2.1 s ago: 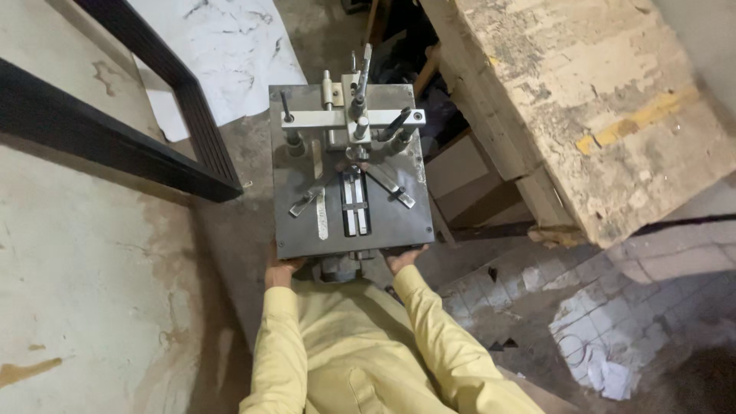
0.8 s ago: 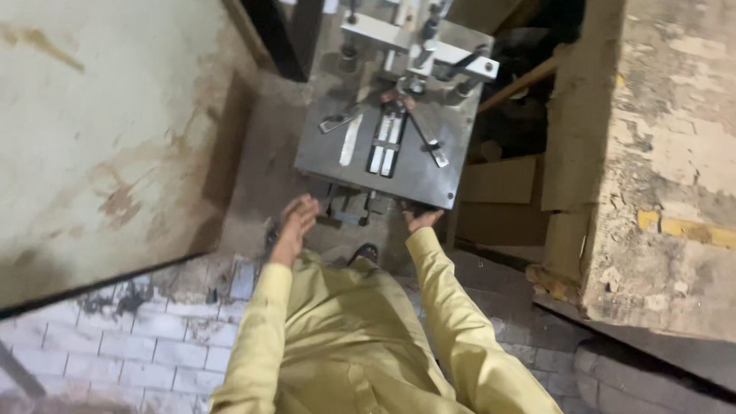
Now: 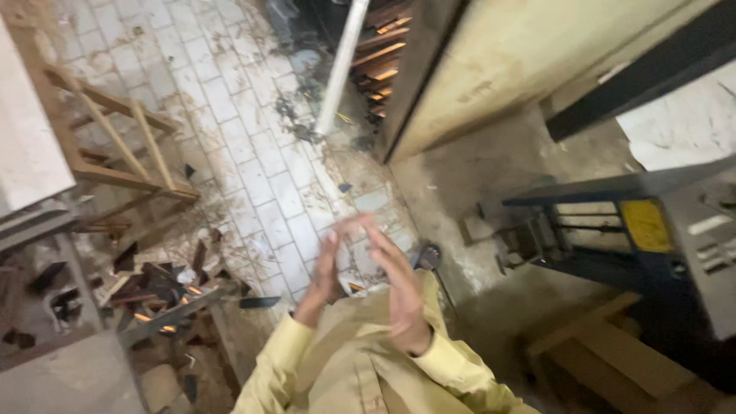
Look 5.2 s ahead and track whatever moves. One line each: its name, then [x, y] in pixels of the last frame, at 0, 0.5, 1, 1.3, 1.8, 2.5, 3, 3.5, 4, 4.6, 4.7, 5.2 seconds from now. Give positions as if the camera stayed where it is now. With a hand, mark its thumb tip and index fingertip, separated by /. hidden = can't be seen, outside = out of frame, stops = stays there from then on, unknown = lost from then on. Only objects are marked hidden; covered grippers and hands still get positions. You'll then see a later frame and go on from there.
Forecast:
bundle of dark grey and copper frame mouldings: hidden hidden hidden hidden hidden [403, 91] [402, 102] [398, 101] [388, 91] stops
left hand: [350, 239]/[363, 221] [264, 159]/[270, 145] [173, 158]/[172, 158] [200, 101]/[203, 104] [276, 54]/[278, 48] [385, 105]/[391, 85] [388, 115]/[393, 90] [386, 118]/[389, 95] [368, 112]/[370, 88] stops
right hand: [406, 267]/[376, 234] [289, 137]/[262, 144] [291, 206]/[307, 212] [284, 186]/[278, 195] [302, 168]/[295, 166] [395, 110]/[415, 137] [391, 118]/[420, 131] [389, 106]/[413, 125] [367, 97]/[393, 104] [373, 91]/[389, 109] [371, 89]/[389, 106] [383, 125]/[398, 124]

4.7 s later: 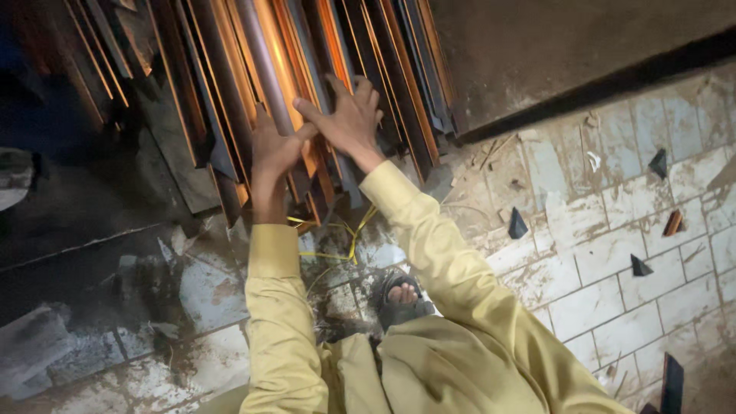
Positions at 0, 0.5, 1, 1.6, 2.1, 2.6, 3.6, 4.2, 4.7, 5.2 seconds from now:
bundle of dark grey and copper frame mouldings: [287, 69] [291, 66] [290, 66] [291, 69] [290, 74] [286, 66] [295, 110] [284, 114] [291, 125] [297, 117]
left hand: [324, 121]/[253, 102] [334, 124]/[251, 102] [333, 123]/[253, 101] [331, 124]/[252, 101] [325, 126]/[249, 102] [316, 127]/[249, 100] [337, 188]/[266, 158] [307, 189]/[246, 149] [303, 193]/[246, 147] [308, 188]/[254, 144]
right hand: [291, 101]/[334, 69] [371, 99]/[391, 53] [386, 86]/[409, 51] [427, 83]/[449, 48] [380, 84]/[395, 54] [306, 82]/[356, 68] [322, 162]/[366, 116] [292, 181]/[335, 120] [331, 111]/[340, 94] [324, 147]/[343, 125]

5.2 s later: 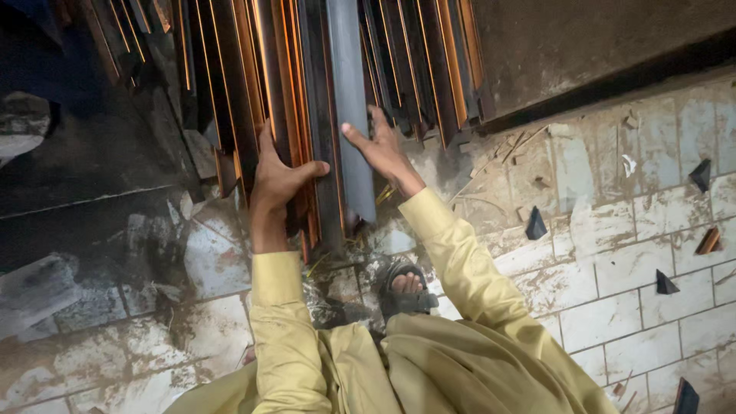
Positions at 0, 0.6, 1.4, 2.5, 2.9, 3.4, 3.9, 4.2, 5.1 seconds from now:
bundle of dark grey and copper frame mouldings: [319, 92] [315, 96] [327, 101] [329, 117] [282, 62] hidden hidden hidden hidden
left hand: [323, 168]/[271, 118] [333, 166]/[270, 119] [345, 162]/[274, 118] [352, 187]/[323, 147] [333, 146]/[289, 120] unknown
right hand: [345, 127]/[367, 105] [380, 77]/[398, 28] [362, 157]/[393, 131] [366, 201]/[371, 155] [351, 166]/[342, 107] outside/[258, 320] unknown

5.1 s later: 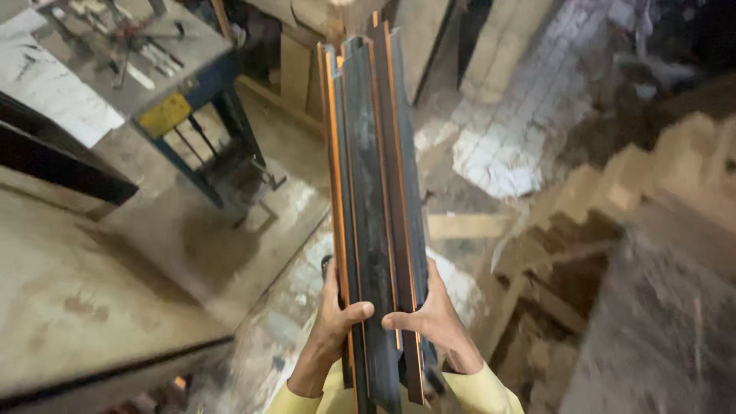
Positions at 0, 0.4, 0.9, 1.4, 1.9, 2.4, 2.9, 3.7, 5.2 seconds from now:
bundle of dark grey and copper frame mouldings: [370, 213] [309, 21] outside outside outside outside hidden hidden hidden
left hand: [367, 306]/[349, 248] [318, 107]/[301, 91] outside outside outside [260, 80]/[236, 78] [283, 156]/[254, 179] outside [178, 376]/[173, 369]
right hand: [382, 321]/[406, 253] [334, 121]/[345, 90] outside outside outside outside [237, 186]/[268, 229] outside [193, 366]/[200, 337]

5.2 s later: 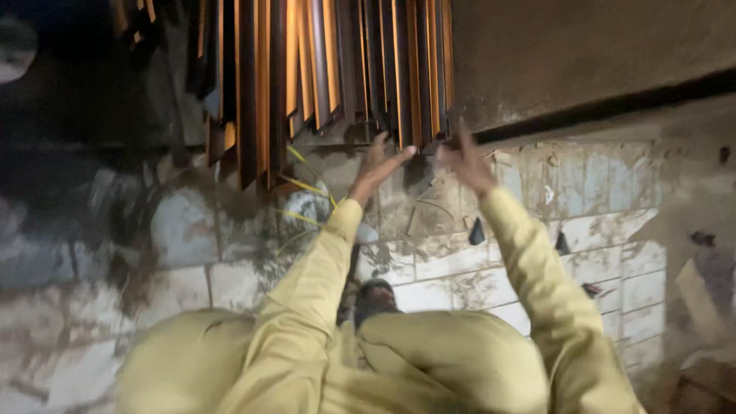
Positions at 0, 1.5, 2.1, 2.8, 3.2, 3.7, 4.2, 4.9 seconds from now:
bundle of brown and orange striped frame mouldings: [414, 58] [411, 78] [407, 99] [397, 92] [409, 134] [410, 136] [410, 128] [412, 134]
left hand: [427, 136]/[385, 115] [416, 164]/[395, 124] [418, 173]/[376, 144] [402, 183]/[365, 165] [404, 172]/[380, 171] [408, 198]/[395, 187] [412, 204]/[403, 184] [410, 212]/[402, 197]
right hand: [435, 145]/[455, 118] [401, 137]/[456, 92] [450, 162]/[443, 161] [414, 171]/[410, 162] [422, 204]/[421, 182] [422, 205]/[423, 185] [421, 205]/[426, 178] [422, 223]/[426, 190]

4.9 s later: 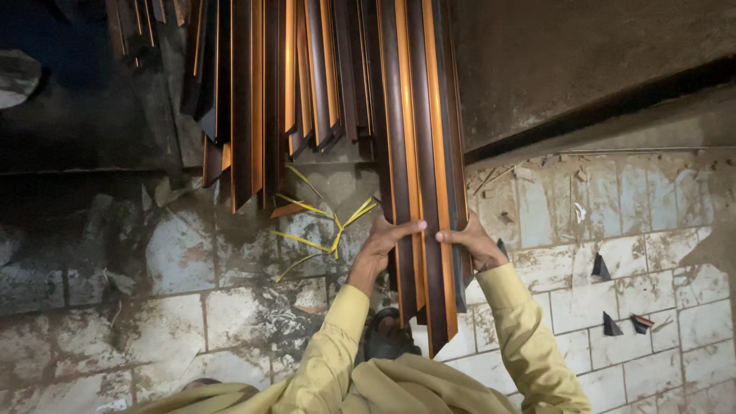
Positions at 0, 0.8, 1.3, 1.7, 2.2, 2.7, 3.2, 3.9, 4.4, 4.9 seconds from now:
bundle of brown and orange striped frame mouldings: [421, 144] [429, 85] [442, 313] hidden hidden hidden hidden hidden outside outside
left hand: [423, 226]/[414, 212] [440, 167]/[420, 129] outside/[409, 399] unknown
right hand: [437, 239]/[441, 204] [485, 171]/[485, 107] outside/[486, 365] unknown

